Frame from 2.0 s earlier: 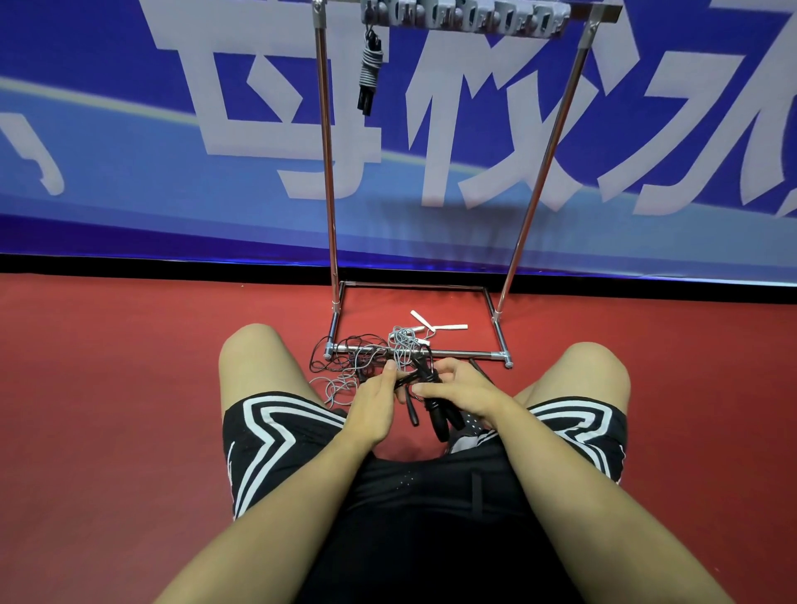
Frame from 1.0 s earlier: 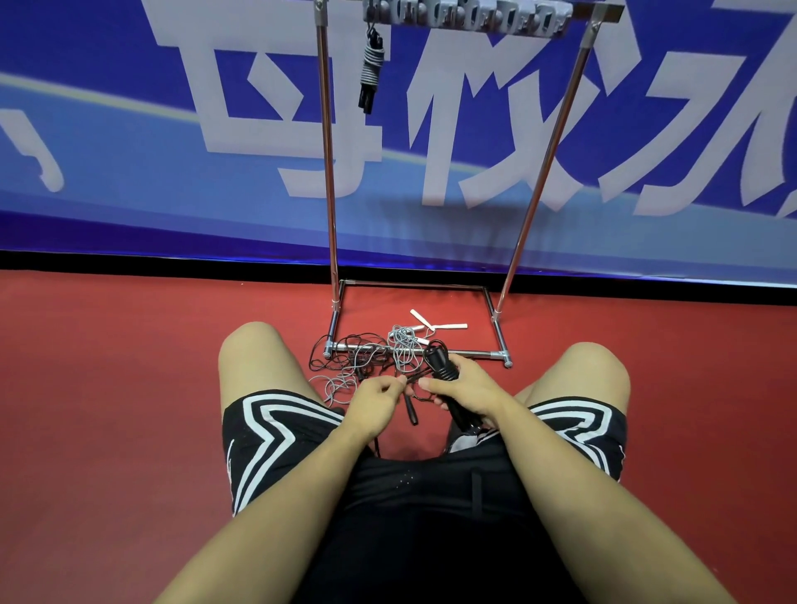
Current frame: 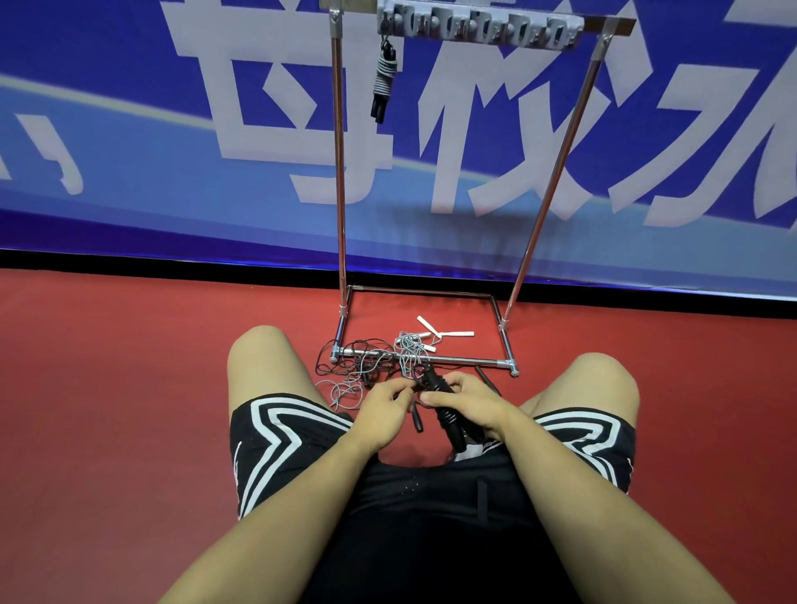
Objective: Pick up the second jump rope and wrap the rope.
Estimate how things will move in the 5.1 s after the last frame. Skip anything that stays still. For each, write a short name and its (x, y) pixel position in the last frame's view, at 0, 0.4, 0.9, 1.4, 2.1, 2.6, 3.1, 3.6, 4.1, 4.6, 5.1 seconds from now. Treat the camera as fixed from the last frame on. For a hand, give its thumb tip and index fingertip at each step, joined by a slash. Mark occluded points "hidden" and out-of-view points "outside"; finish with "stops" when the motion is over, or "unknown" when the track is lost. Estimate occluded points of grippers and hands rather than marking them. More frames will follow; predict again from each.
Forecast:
black jump rope: (445, 406) (445, 403) (449, 399) (451, 393) (442, 406) (442, 407) (444, 404) (458, 389) (448, 395) (446, 398) (448, 403)
right hand: (417, 397)/(428, 393) (421, 402)/(419, 391) (418, 393)/(423, 386) (425, 375)/(430, 385) (426, 380)/(426, 380) (420, 387)/(429, 375) (414, 397)/(422, 395) (429, 381)/(439, 373) (437, 369)/(427, 380) (425, 389)/(423, 388) (421, 398)/(423, 389)

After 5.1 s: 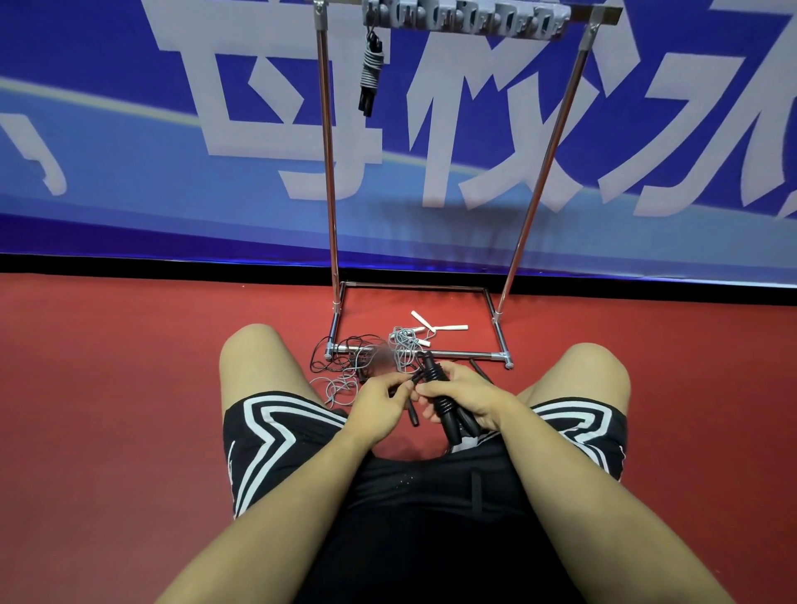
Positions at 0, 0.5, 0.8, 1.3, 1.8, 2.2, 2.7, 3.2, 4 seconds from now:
black jump rope: (442, 396) (458, 378) (457, 378) (453, 380) (448, 381) (441, 389) (437, 403) (436, 406) (447, 377)
left hand: (409, 385)/(421, 385) (415, 382)/(416, 418) (408, 372)/(405, 395) (402, 372)/(409, 384) (405, 371)/(412, 382) (403, 374)/(411, 383) (404, 365)/(406, 413) (414, 371)/(401, 410) (400, 378)/(410, 409)
right hand: (415, 393)/(417, 383) (430, 368)/(433, 361) (429, 369)/(432, 359) (438, 359)/(436, 362) (426, 369)/(427, 365) (433, 360)/(424, 360) (414, 383)/(428, 369) (412, 382)/(425, 373) (428, 359)/(423, 357)

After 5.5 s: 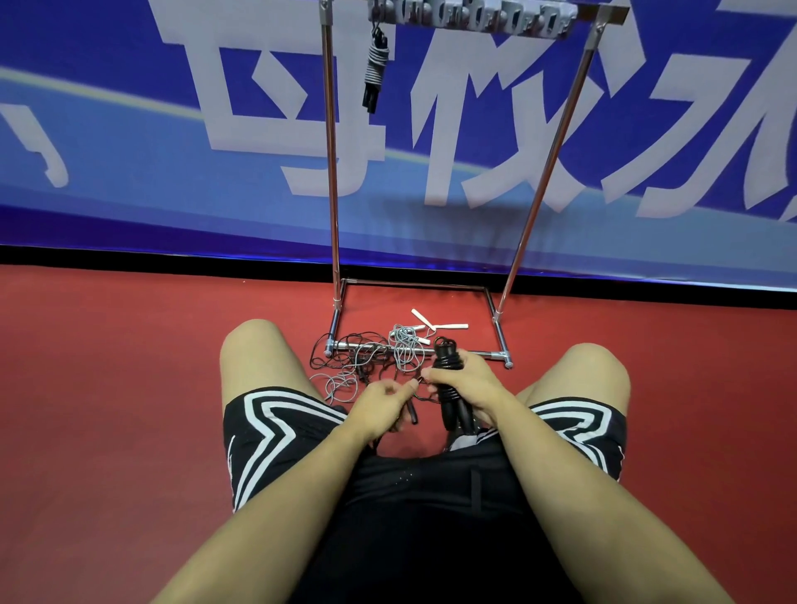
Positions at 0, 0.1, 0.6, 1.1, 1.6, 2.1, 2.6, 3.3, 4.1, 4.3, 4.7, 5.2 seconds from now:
black jump rope: (451, 382) (462, 377) (460, 378) (448, 377) (450, 386) (448, 389) (440, 390) (435, 387) (442, 391) (444, 387) (437, 380) (455, 369)
left hand: (417, 381)/(411, 402) (417, 382)/(415, 414) (401, 369)/(407, 380) (405, 368)/(412, 380) (415, 373)/(398, 399) (407, 374)/(420, 381) (402, 373)/(411, 370) (409, 379)/(420, 382) (411, 380)/(410, 402) (414, 382)/(416, 398) (411, 377)/(392, 404) (412, 371)/(409, 391)
right hand: (420, 378)/(431, 368) (429, 367)/(444, 357) (442, 346)/(442, 356) (431, 357)/(431, 356) (423, 365)/(433, 358) (416, 371)/(422, 374) (429, 362)/(423, 373) (426, 357)/(417, 367) (411, 382)/(425, 375) (412, 373)/(424, 369) (414, 370)/(419, 370) (426, 360)/(439, 358)

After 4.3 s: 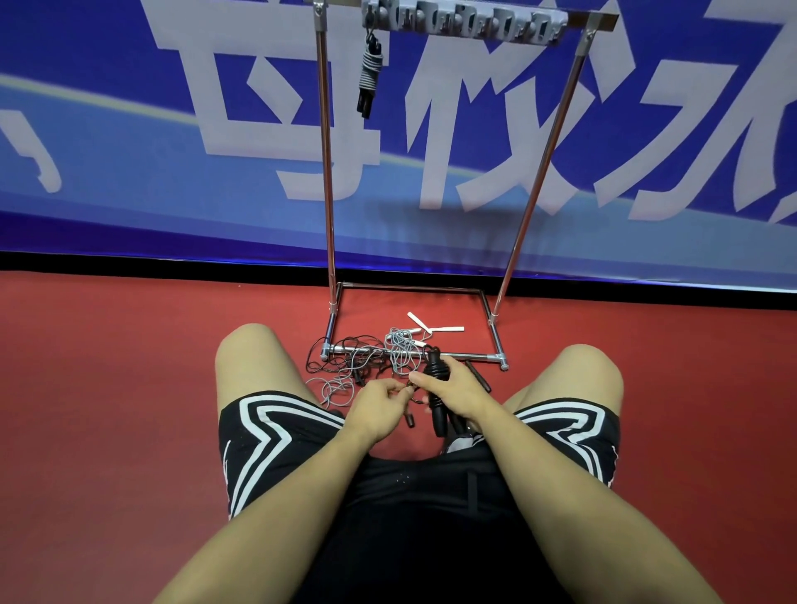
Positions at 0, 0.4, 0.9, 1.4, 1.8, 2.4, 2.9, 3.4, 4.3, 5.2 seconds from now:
black jump rope: (440, 390) (433, 383) (451, 371) (435, 382) (436, 383) (434, 385) (433, 388) (433, 388) (425, 383) (424, 385)
left hand: (410, 385)/(412, 401) (407, 380)/(388, 407) (408, 374)/(405, 394) (409, 363)/(406, 393) (399, 364)/(416, 373) (384, 352)/(418, 381) (396, 357)/(400, 357) (426, 377)/(411, 356) (408, 368)/(398, 361) (413, 376)/(401, 372)
right hand: (408, 376)/(420, 372) (411, 373)/(415, 373) (422, 363)/(435, 361) (411, 369)/(414, 369) (411, 375)/(414, 370) (418, 363)/(411, 370) (417, 364)/(413, 369) (419, 364)/(414, 371) (398, 390)/(401, 347) (405, 392)/(401, 354)

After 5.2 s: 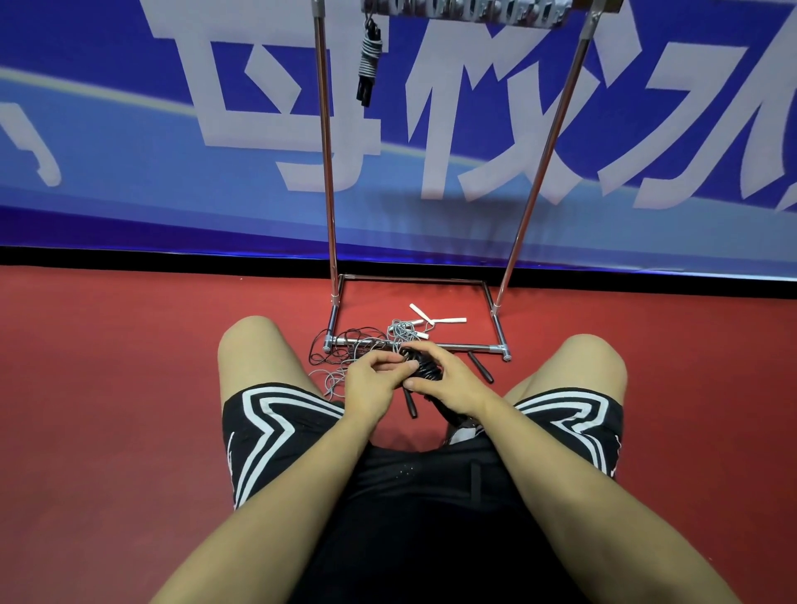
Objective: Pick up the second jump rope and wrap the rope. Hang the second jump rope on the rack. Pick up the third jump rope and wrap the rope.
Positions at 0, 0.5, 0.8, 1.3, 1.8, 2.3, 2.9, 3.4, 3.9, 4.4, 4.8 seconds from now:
black jump rope: (426, 376) (424, 383) (427, 390) (426, 381) (426, 390) (434, 346) (436, 217) (409, 113) (408, 61) stops
left hand: (415, 367)/(403, 363) (408, 363)/(391, 359) (407, 359)/(398, 361) (389, 347)/(397, 357) (403, 357)/(405, 359) (424, 288)/(417, 308) (428, 145)/(423, 166) (407, 45)/(413, 64) (403, 7)/(403, 15) (384, 33)/(389, 36) (426, 222)/(426, 225)
right hand: (407, 383)/(403, 345) (401, 384)/(397, 346) (406, 376)/(399, 351) (399, 380)/(402, 356) (418, 361)/(411, 353) (437, 319)/(427, 316) (431, 165)/(426, 177) (414, 56)/(409, 65) (412, 4)/(409, 13) (431, 59)/(428, 61) (454, 262)/(456, 262)

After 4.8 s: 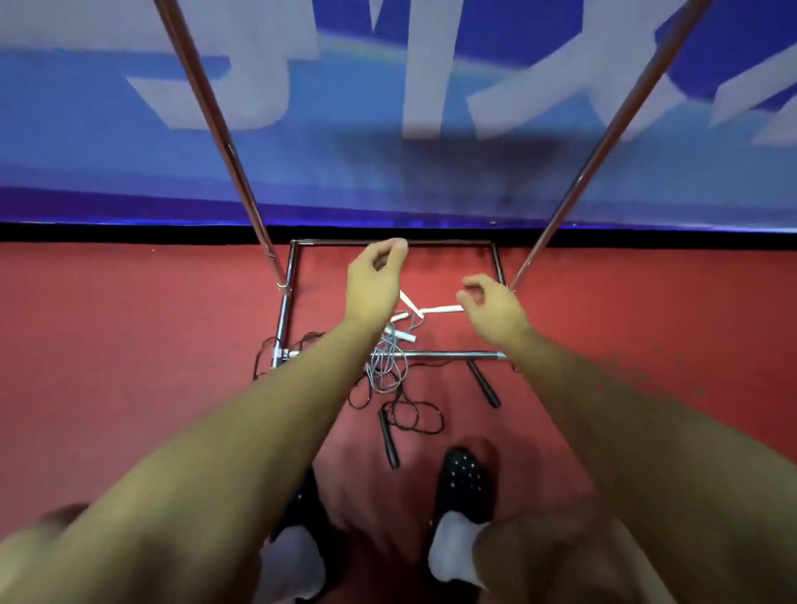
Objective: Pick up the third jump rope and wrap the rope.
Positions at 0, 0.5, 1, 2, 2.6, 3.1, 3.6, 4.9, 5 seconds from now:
black jump rope: (413, 408) (413, 408) (418, 421) (409, 392) (399, 206) outside outside (474, 119) (456, 133)
left hand: (407, 245)/(408, 245) (393, 404)/(389, 409) (398, 434)/(388, 438) (363, 393)/(365, 395) (116, 101)/(252, 234) (376, 420)/(343, 473) (302, 386)/(318, 420) unknown
right hand: (458, 301)/(460, 291) (466, 396)/(479, 382) (469, 408)/(485, 406) (448, 410)/(439, 427) (323, 398)/(334, 365) unknown

